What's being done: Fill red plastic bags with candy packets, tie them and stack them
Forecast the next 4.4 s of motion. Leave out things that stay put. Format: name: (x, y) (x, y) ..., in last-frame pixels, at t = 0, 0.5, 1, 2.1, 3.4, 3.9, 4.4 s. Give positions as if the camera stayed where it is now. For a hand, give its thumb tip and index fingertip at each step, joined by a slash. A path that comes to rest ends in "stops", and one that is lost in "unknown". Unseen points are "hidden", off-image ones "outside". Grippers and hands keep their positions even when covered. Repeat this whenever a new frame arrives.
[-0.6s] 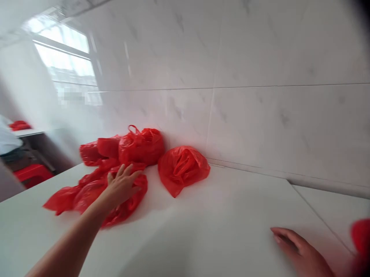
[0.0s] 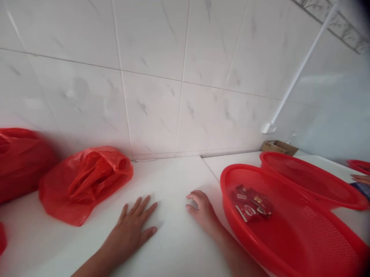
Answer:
red plastic bag of spare bags: (86, 182) (86, 182) (86, 182) (99, 175) (110, 175) (108, 181) (105, 174)
left hand: (154, 227)/(157, 204) (153, 226)/(155, 205) (109, 201)/(114, 197) (60, 200)/(59, 198) (104, 192)/(105, 181) (99, 189)/(94, 178) (108, 186)/(105, 174)
right hand: (189, 206)/(186, 199) (184, 215)/(184, 198) (185, 212)/(184, 199) (81, 210)/(79, 194) (108, 186)/(108, 187) (134, 170)/(131, 170) (119, 179)/(123, 172)

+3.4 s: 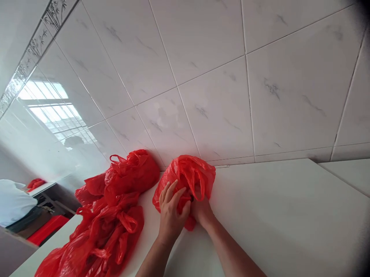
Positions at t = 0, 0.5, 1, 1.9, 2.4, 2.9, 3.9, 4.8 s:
red plastic bag for candy: hidden hidden hidden (178, 200) (232, 230) (240, 259) (252, 227) (260, 246)
red plastic bag of spare bags: (186, 185) (186, 188) (183, 182) (176, 180) (171, 180) (171, 184) stops
left hand: (185, 201)/(184, 189) (182, 193)/(177, 182) (187, 193)/(183, 181) (191, 185)/(188, 177) (186, 184)/(185, 177) (189, 215)/(213, 219) (243, 205)/(241, 204) (212, 201)/(219, 211)
right hand: (187, 195)/(187, 196) (206, 180)/(203, 179) (194, 189)/(197, 180) (192, 230)/(184, 225) (319, 276)/outside (351, 268)/(317, 253) outside (287, 255)/(280, 244)

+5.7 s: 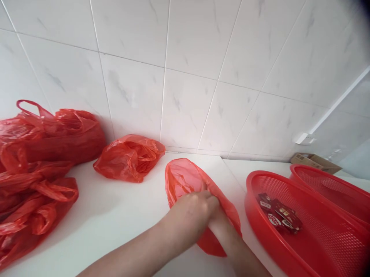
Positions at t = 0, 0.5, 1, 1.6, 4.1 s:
red plastic bag for candy: (198, 199) (194, 214) (187, 216) (189, 206) (192, 201)
bunch of red candy packets: (279, 213) (279, 213) (279, 213) (279, 213) (240, 182)
left hand: (194, 212)/(205, 212) (177, 211)/(183, 215) unknown

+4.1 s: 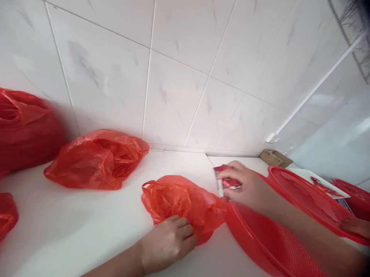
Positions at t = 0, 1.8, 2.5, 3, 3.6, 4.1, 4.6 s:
red plastic bag for candy: (182, 206) (179, 209) (183, 214) (186, 219) (205, 242) (201, 231) (195, 228)
bunch of red candy packets: (228, 182) (184, 208) (184, 208) (187, 209) hidden hidden hidden
left hand: (195, 241)/(190, 244) (194, 244)/(190, 247) (154, 194)/(148, 180) (151, 178)/(143, 179) (167, 166)/(157, 173) (206, 213)/(216, 193) (189, 181)/(187, 188)
right hand: (231, 186)/(220, 182) (238, 170)/(237, 175) (216, 220)/(211, 213) (237, 200)/(235, 200) (266, 168)/(249, 174) (198, 177)/(198, 197) (214, 184)/(205, 202)

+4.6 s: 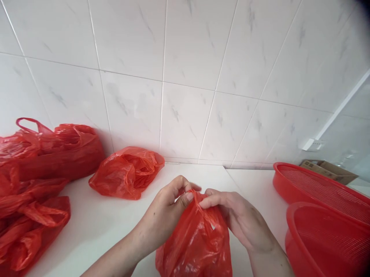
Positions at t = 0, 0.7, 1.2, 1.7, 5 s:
red plastic bag for candy: (195, 242) (197, 241) (192, 240) (198, 241) outside
left hand: (192, 192)/(190, 200) (188, 201)/(189, 208) outside/(171, 202) (197, 250)/(194, 215) (154, 171)/(152, 172)
right hand: (216, 197)/(207, 215) (220, 181)/(215, 179) (221, 269)/(205, 202) (201, 238)/(200, 231) unknown

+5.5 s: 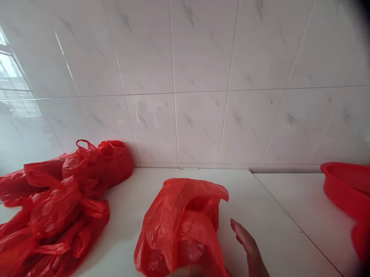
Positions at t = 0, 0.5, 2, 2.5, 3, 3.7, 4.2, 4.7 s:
red plastic bag of spare bags: (180, 227) (181, 224) (147, 176) stops
empty red plastic bag: hidden (213, 236) (228, 233) (248, 242) (236, 220) (249, 247) (211, 232) (223, 251)
left hand: outside (181, 237)/(192, 207) unknown

